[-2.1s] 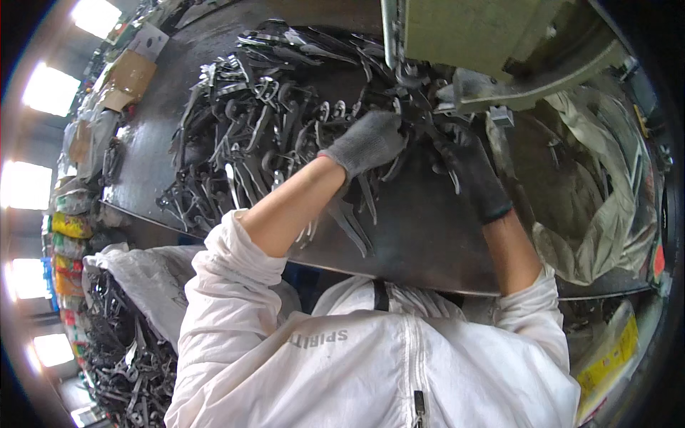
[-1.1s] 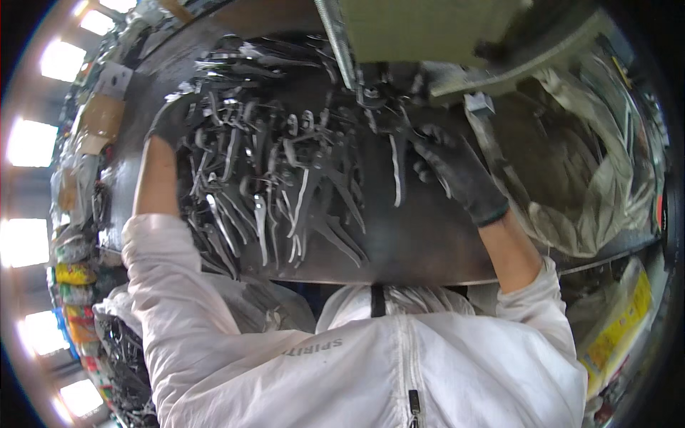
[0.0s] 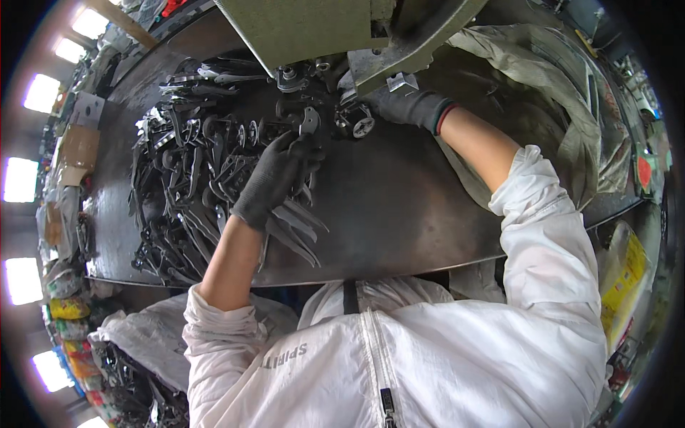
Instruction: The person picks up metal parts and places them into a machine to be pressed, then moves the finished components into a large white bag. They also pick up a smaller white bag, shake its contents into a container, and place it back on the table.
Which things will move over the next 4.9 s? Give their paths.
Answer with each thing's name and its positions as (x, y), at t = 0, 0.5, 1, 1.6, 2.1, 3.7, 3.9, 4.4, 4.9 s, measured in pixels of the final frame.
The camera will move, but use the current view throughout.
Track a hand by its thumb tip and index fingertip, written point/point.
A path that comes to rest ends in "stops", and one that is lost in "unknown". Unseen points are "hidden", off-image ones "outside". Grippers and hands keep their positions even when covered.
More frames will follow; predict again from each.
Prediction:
metal plier handle: (308, 131) (319, 125) (326, 126) (327, 126) (323, 134) hidden hidden hidden hidden
plier half with punch wheel: (358, 116) (352, 84) (368, 115) (339, 108) (348, 123) hidden hidden hidden hidden
bunch of assembled metal pliers: (257, 166) (257, 166) (257, 166) (257, 166) (257, 166) (250, 167) (239, 156) (245, 135) (270, 154)
left hand: (311, 136)/(319, 138) (320, 133)/(328, 135) (320, 128)/(327, 126) (328, 131)/(335, 133) (320, 140)/(318, 129) (232, 183)/(226, 171) (226, 171)/(221, 154) (254, 170)/(219, 148) (287, 213)/(224, 187)
right hand: (380, 97)/(365, 95) (387, 90)/(387, 82) (363, 113)/(355, 106) (342, 117)/(348, 103) (350, 125)/(343, 122) (260, 194)/(270, 137) (250, 172)/(259, 128) (263, 155)/(265, 132) (326, 177)/(317, 166)

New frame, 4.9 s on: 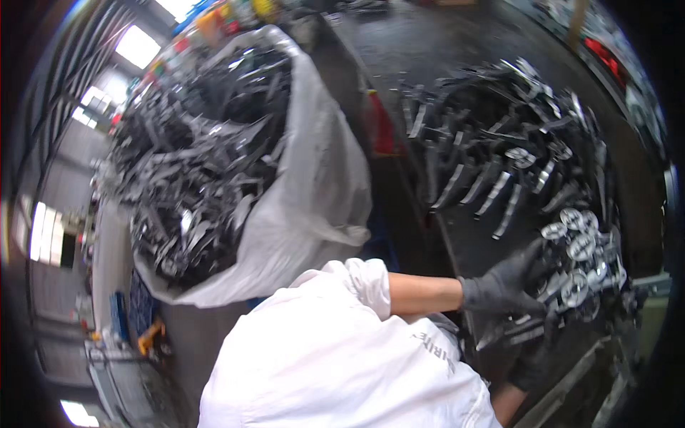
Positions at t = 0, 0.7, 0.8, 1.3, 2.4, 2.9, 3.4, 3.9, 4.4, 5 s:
bunch of assembled metal pliers: (573, 273) (129, 161) (127, 191) hidden hidden hidden hidden hidden hidden hidden
bunch of assembled metal pliers: (514, 171) (514, 171) (514, 171) (514, 171) (514, 171) (514, 171) (526, 182) (538, 172) (565, 235) (459, 220)
left hand: (539, 307)/(546, 233) (130, 205)/(136, 188) (108, 225)/(115, 216) (117, 232)/(117, 226) (144, 277)/(149, 276) (300, 191)/(299, 168) (506, 193)/(487, 169) (537, 175)/(532, 154) (540, 274)/(543, 200) (425, 319)/(404, 217)
right hand: (551, 313)/(552, 297) (180, 154)/(191, 104) (162, 228)/(160, 181) (369, 244)/(370, 212) (419, 257)/(414, 238) (562, 278)/(566, 262) (569, 224)/(574, 210) (558, 190)/(546, 189) (554, 284)/(551, 265) (473, 291)/(486, 262)

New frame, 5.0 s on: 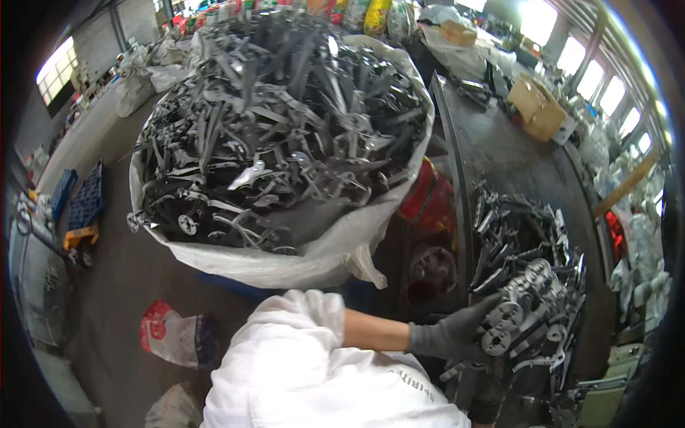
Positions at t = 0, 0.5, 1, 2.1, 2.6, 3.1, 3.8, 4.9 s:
bunch of assembled metal pliers: (521, 312) (162, 96) hidden hidden hidden hidden hidden hidden
bunch of assembled metal pliers: (498, 241) (498, 241) hidden (511, 242) (509, 261) (532, 276) (540, 333) (230, 124)
left hand: (492, 365)/(509, 297) (146, 108)/(157, 105) (254, 115)/(225, 96) (501, 231)/(495, 221) (503, 220)/(501, 204) (533, 272)/(538, 268) (545, 333)/(545, 318) (213, 158)/(185, 152)
right hand: (491, 362)/(507, 346) (329, 277)/(330, 217) (534, 324)/(538, 303) (534, 263)/(560, 268) (530, 299)/(534, 295) (530, 286)/(524, 281) (526, 357)/(523, 350) (469, 200)/(473, 177)

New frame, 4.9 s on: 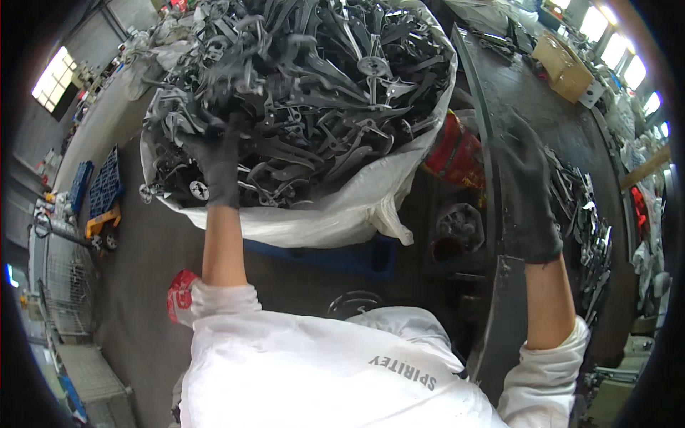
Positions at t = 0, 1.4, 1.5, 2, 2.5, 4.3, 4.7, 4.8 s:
left hand: (216, 114)/(189, 113) (413, 137)/(405, 103) (519, 196)/(526, 176) (559, 146)/(566, 142) (566, 257)/(567, 252) unknown
right hand: (499, 145)/(503, 122) (537, 223)/(528, 215) (545, 294)/(541, 282) outside outside unknown

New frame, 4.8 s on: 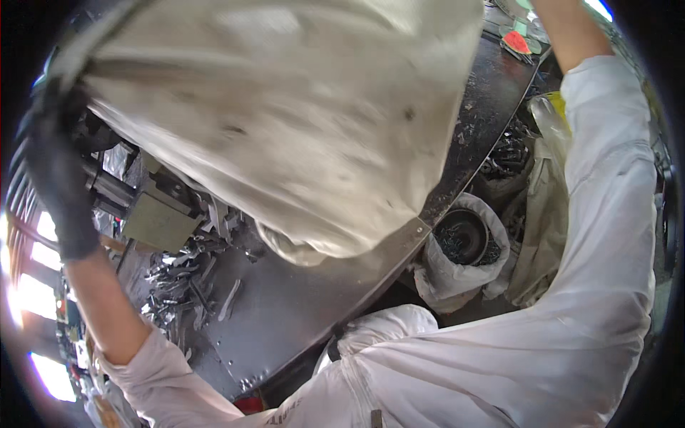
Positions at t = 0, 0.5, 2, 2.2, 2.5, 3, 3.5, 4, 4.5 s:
small off-white woven sack: (305, 123) (320, 143) (312, 78) (285, 98) (309, 96) (326, 39) (550, 100) (535, 141) (382, 82)
right hand: outside (310, 35)/(301, 29) outside outside (372, 8)/(361, 4) outside (610, 119)/(617, 109) (582, 82)/(573, 73) outside

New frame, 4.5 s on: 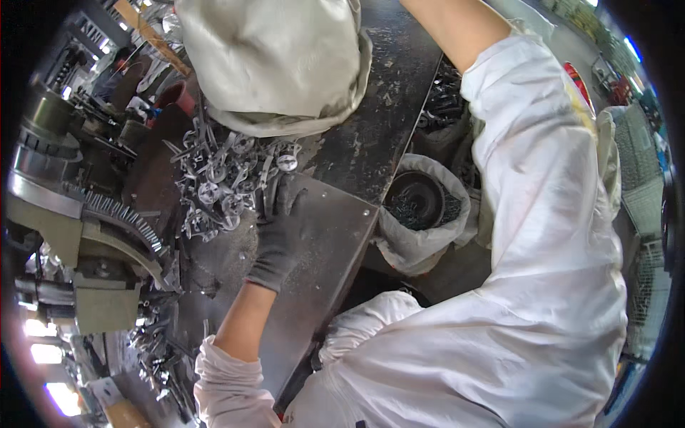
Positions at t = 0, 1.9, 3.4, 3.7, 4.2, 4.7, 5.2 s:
metal plier handle: hidden hidden (197, 307) (197, 305) (210, 306) (199, 314) (212, 305)
left hand: (309, 222)/(301, 188) (262, 317)/(261, 305) (192, 310)/(205, 302) (191, 308)/(206, 300) (199, 318)/(195, 319) (175, 345)/(178, 351) (187, 336)/(190, 332)
right hand: outside (364, 124)/(355, 106) (193, 279)/(192, 279) (188, 293)/(192, 289) (207, 286)/(206, 284) (196, 297)/(199, 295) (205, 291)/(206, 289)

